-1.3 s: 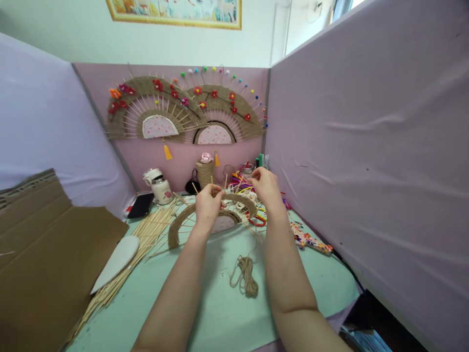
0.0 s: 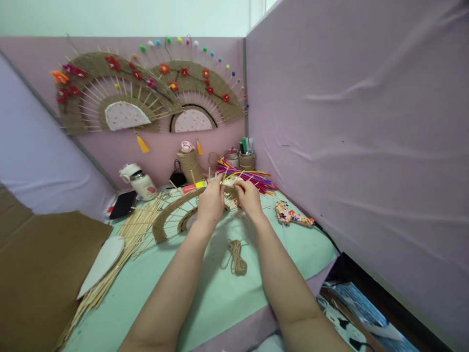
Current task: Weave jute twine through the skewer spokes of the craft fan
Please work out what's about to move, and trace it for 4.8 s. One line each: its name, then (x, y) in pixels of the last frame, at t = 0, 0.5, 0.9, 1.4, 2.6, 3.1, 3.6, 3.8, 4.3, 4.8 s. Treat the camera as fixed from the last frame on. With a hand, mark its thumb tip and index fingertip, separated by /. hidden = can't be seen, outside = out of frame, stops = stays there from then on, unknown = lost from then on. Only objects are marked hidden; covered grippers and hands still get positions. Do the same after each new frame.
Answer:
semicircular craft fan with skewer spokes: (199, 207) (195, 208) (195, 204) (198, 208) (189, 202) (185, 200) (187, 199) stops
left hand: (223, 186)/(223, 174) (220, 185)/(222, 183) (207, 179)/(210, 180) (215, 185)/(217, 186) (188, 173)/(189, 172) (181, 170)/(180, 170) (185, 172)/(185, 171) stops
right hand: (237, 185)/(232, 186) (235, 185)/(230, 187) (244, 179)/(243, 181) (260, 173)/(257, 174) (238, 186)/(236, 186) (243, 184)/(247, 183) (260, 181)/(258, 180) (266, 179)/(265, 176) (265, 183)/(261, 187) (230, 201)/(232, 201)

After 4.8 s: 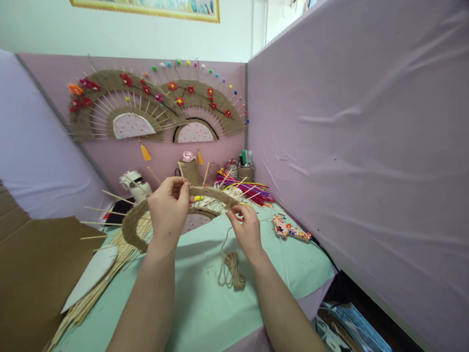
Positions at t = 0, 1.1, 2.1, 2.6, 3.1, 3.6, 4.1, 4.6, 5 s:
semicircular craft fan with skewer spokes: (188, 209) (188, 210) (190, 210) (189, 211) (183, 211) (183, 210) (193, 213) (196, 218) (208, 205)
left hand: (189, 183)/(188, 183) (189, 183)/(188, 183) (192, 185)/(192, 185) (190, 184)/(189, 184) (181, 182)/(179, 180) (181, 181)/(178, 179) (194, 185)/(193, 182) (199, 186)/(199, 182) (225, 206)/(224, 175)
right hand: (228, 212)/(230, 213) (264, 193)/(261, 191) (262, 187)/(260, 188) (245, 210)/(246, 213) (242, 209)/(239, 209) (241, 212)/(238, 212) (215, 234)/(214, 225) (210, 243)/(210, 239) (224, 222)/(222, 221)

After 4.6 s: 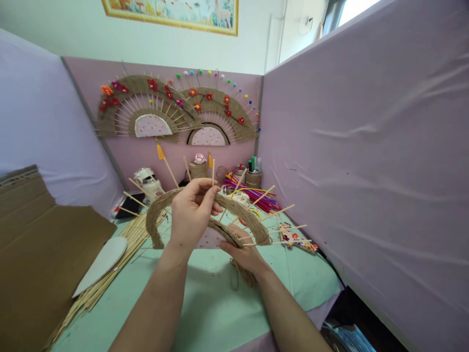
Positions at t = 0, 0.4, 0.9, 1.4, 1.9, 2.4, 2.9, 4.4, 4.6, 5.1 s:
semicircular craft fan with skewer spokes: (210, 217) (219, 206) (221, 199) (203, 199) (195, 195) (165, 195) (115, 196) (165, 208) (165, 209) (161, 206)
bundle of jute twine: (245, 274) (245, 274) (245, 274) (245, 274) (243, 271) (231, 284) (220, 302) (223, 297) (223, 297) (220, 301)
left hand: (217, 187)/(216, 183) (238, 208)/(240, 178) (221, 227)/(233, 209) (202, 222)/(215, 206) (191, 220)/(199, 200) (188, 217)/(165, 200) unknown
right hand: (220, 243)/(219, 240) (233, 224)/(231, 223) (235, 224)/(232, 220) (239, 224)/(239, 221) (254, 229)/(248, 225) (193, 228)/(185, 231) (135, 236)/(133, 240) (164, 219)/(169, 222) (165, 220)/(168, 223) (161, 211)/(168, 217)

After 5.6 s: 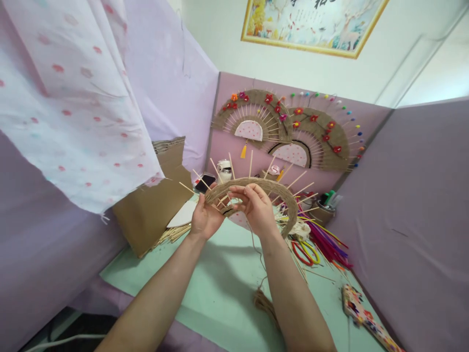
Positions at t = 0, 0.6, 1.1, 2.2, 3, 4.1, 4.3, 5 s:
left hand: (204, 191)/(214, 184) (201, 191)/(218, 186) (204, 191)/(217, 188) (207, 192)/(218, 189) (208, 192)/(214, 190) (216, 196)/(214, 188) (217, 197)/(214, 187) (214, 195)/(214, 194)
right hand: (245, 187)/(246, 192) (222, 169)/(223, 177) (228, 178)/(227, 183) (234, 177)/(233, 182) (192, 168)/(191, 166) (249, 185)/(246, 185) stops

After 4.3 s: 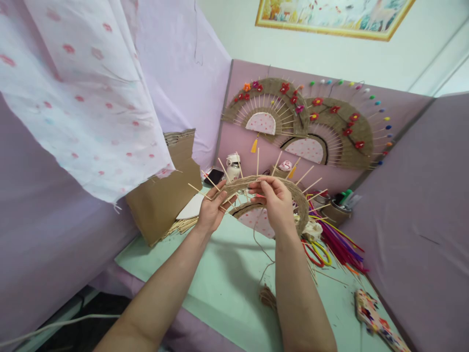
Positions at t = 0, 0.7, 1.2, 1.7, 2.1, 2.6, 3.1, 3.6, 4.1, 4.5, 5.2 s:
semicircular craft fan with skewer spokes: (256, 200) (256, 204) (260, 205) (258, 205) (260, 203) (260, 205) (265, 201) (270, 205) (267, 203) (264, 204) (257, 217)
bundle of jute twine: (267, 297) (267, 298) (269, 293) (265, 284) (267, 284) (268, 283) (273, 285) (268, 284) stops
left hand: (227, 191)/(224, 181) (223, 188)/(224, 188) (223, 188)/(224, 188) (223, 189)/(222, 187) (221, 188)/(220, 188) (218, 189)/(216, 188) (214, 188)/(215, 187) (227, 193)/(231, 191) (217, 190)/(215, 197) (218, 194)/(206, 184) (238, 201)/(235, 196)
right hand: (263, 181)/(258, 180) (260, 181)/(257, 178) (228, 154)/(227, 145) (268, 180)/(267, 173) (272, 186)/(273, 181) (271, 185)/(267, 181) (275, 185)/(267, 181) (275, 183)/(270, 185) (276, 184)/(270, 186) (269, 186)/(265, 188) (248, 200)/(248, 199)

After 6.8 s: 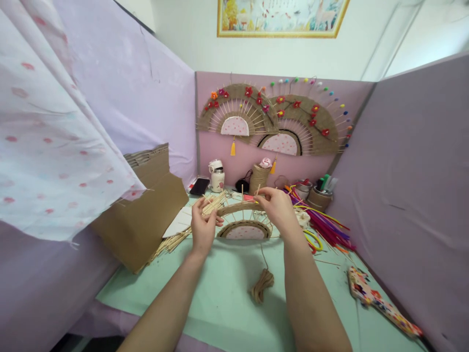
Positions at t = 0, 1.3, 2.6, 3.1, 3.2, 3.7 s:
bundle of jute twine: (262, 286) (262, 283) (265, 277) (263, 274) (265, 273) (269, 275)
left hand: (217, 207)/(206, 198) (243, 198)/(244, 198) stops
right hand: (256, 195)/(254, 196) (266, 196)/(263, 198) (264, 187)/(261, 185) (273, 180)/(271, 177) (274, 181)/(273, 178) (276, 195)/(276, 195)

